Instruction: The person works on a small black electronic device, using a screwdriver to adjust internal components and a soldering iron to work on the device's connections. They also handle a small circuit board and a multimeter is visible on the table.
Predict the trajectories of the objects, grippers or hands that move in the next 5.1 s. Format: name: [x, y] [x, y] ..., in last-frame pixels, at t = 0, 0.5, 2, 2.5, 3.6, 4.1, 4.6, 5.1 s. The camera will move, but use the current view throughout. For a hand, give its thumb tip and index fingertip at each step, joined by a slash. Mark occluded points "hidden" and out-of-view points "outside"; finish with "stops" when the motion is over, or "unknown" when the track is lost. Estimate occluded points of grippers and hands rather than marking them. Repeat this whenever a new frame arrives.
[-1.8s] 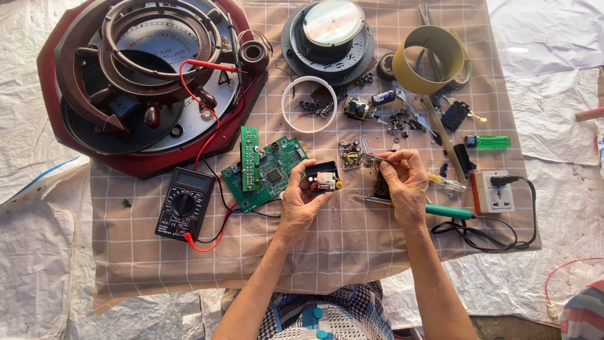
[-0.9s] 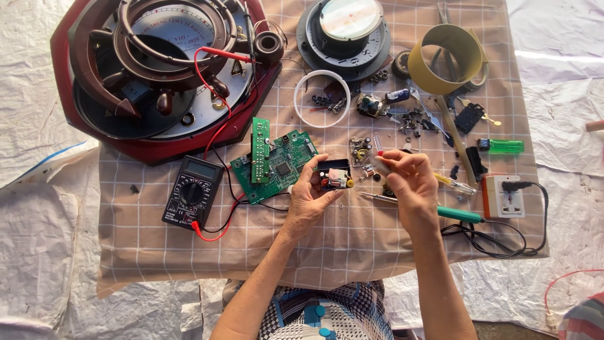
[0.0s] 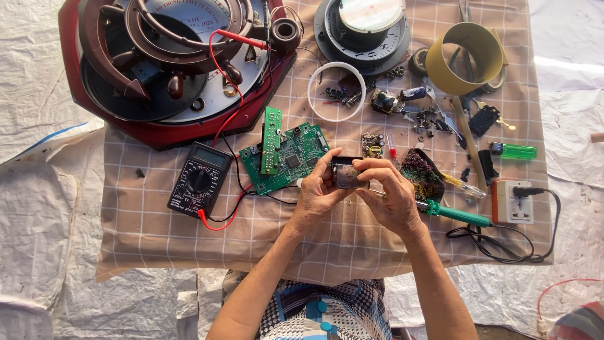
small black electronic device: [349, 170] [349, 172] [342, 177] [342, 177] [352, 175] [351, 176] [354, 175] [355, 189]
left hand: [355, 189]/[338, 148] [355, 191]/[341, 149] [352, 192]/[341, 152] [349, 190]/[341, 153] [353, 182]/[347, 162] [354, 177]/[347, 166] [343, 172]/[344, 162] [342, 174]/[349, 175]
right hand: [355, 186]/[360, 178] [353, 188]/[357, 178] [364, 183]/[347, 177] [352, 191]/[343, 178] [361, 186]/[363, 174] [364, 181]/[359, 182] [371, 180]/[365, 174] [387, 178]/[367, 168]

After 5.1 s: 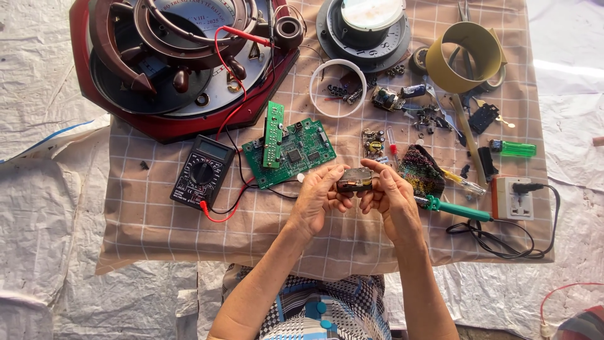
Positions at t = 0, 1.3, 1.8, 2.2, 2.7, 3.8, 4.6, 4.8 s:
small black electronic device: [355, 182] [346, 196] [349, 198] [357, 205] [360, 197] [350, 193] stops
gray metal cover plate: [356, 176] [348, 203] [350, 204] [358, 212] [361, 202] [352, 198] [350, 200] [349, 202]
left hand: [342, 166]/[349, 169] [349, 208]/[337, 183] [352, 211]/[339, 184] [369, 224]/[354, 189] [368, 214]/[356, 186] [341, 192]/[346, 187] [352, 200]/[348, 194] [350, 199]/[346, 194]
right hand: [387, 170]/[367, 161] [363, 214]/[368, 211] [381, 219]/[373, 214] [370, 219]/[371, 201] [376, 198]/[373, 200] [385, 191]/[358, 204] [361, 200]/[350, 200] [359, 199]/[348, 192]

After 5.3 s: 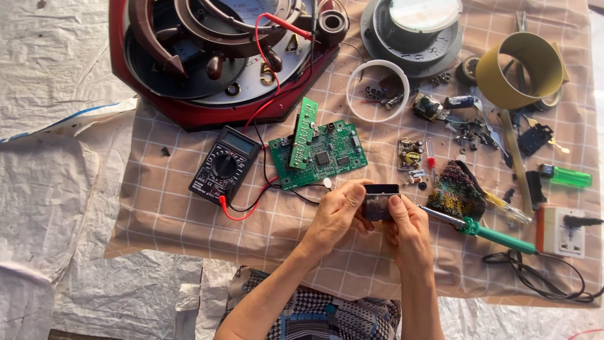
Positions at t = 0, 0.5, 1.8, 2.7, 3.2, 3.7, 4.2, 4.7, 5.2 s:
gray metal cover plate: [379, 206] [376, 200] [383, 200] [438, 183] stops
left hand: [361, 185]/[376, 185] [360, 186]/[373, 184] [368, 214]/[373, 177] [359, 220]/[369, 171] [363, 214]/[374, 177] [364, 213]/[375, 179] [366, 212]/[377, 177] [364, 211]/[375, 179] [367, 216]/[377, 179]
right hand: [396, 194]/[383, 213] [423, 204]/[405, 188] [378, 213]/[387, 186] [432, 194]/[455, 177] [378, 211]/[386, 193] [377, 209]/[387, 191] [380, 200]/[379, 196] [381, 201]/[382, 199] [395, 202]/[395, 195]

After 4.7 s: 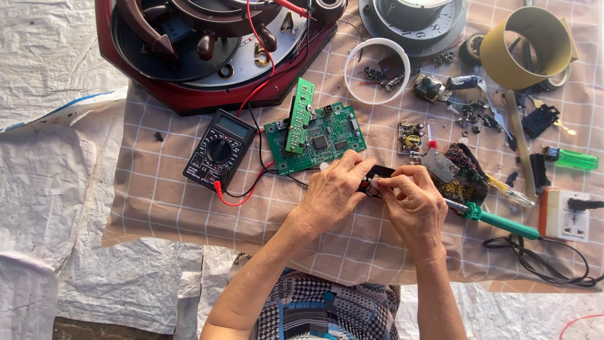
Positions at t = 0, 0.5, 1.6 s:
left hand: [362, 196]/[374, 163] [365, 201]/[376, 162] [304, 150]/[279, 152]
right hand: [380, 185]/[380, 183] [394, 185]/[394, 178] [378, 203]/[374, 202]

